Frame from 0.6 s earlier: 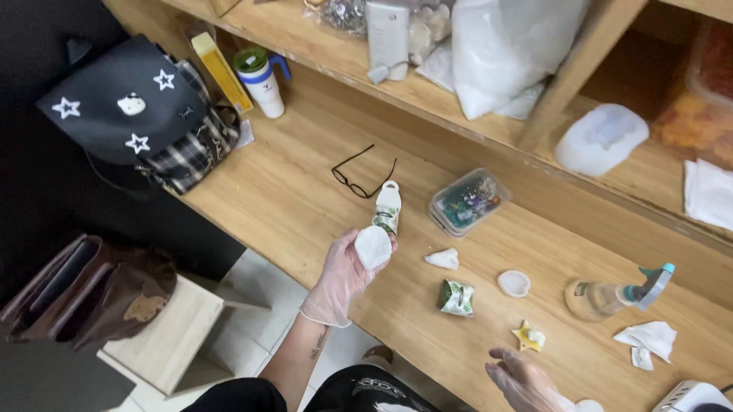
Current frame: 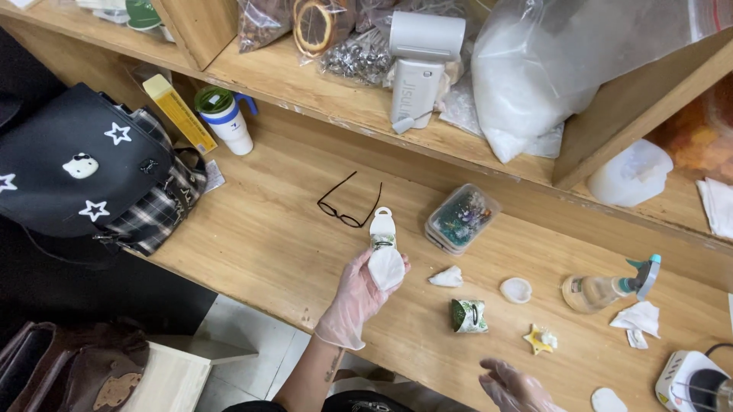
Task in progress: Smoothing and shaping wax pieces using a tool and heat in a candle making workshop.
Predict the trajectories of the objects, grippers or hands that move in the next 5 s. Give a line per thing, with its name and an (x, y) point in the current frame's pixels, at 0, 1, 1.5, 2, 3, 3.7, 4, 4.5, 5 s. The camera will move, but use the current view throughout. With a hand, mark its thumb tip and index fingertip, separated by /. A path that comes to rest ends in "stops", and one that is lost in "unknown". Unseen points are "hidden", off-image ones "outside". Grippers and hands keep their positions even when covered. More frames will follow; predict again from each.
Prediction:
white shell-shaped wax piece: (386, 268) (416, 269) (421, 271) (473, 299) (700, 373) (540, 292) (353, 288) (271, 321) (299, 316)
left hand: (367, 248)/(394, 249) (401, 246)/(431, 259) (407, 246)/(436, 260) (463, 270)/(491, 280) (711, 341)/(715, 370) (525, 264)/(555, 279) (330, 273)/(363, 265) (237, 317)/(274, 298) (266, 309)/(301, 294)
right hand: (486, 382)/(485, 364) (478, 376)/(483, 361) (485, 381)/(489, 366) outside/(534, 399) outside outside (599, 378)/(582, 370) (492, 344)/(491, 339) (464, 317)/(464, 313)

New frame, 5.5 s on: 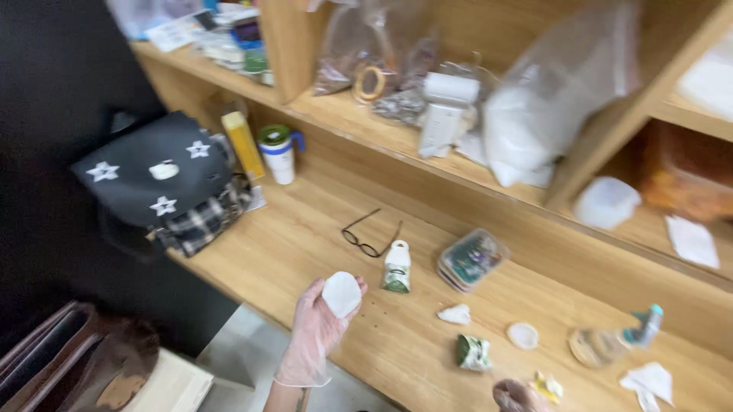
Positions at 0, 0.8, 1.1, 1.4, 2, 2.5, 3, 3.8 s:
white shell-shaped wax piece: (341, 294) (600, 383) (609, 383) (625, 386) (601, 370) (621, 398) outside outside
left hand: (322, 280)/(348, 278) (597, 347)/(629, 386) (611, 350)/(632, 386) (624, 348)/(654, 393) (588, 332)/(631, 370) (614, 362)/(638, 387) outside outside
right hand: (497, 392)/(498, 390) outside outside outside outside outside outside outside

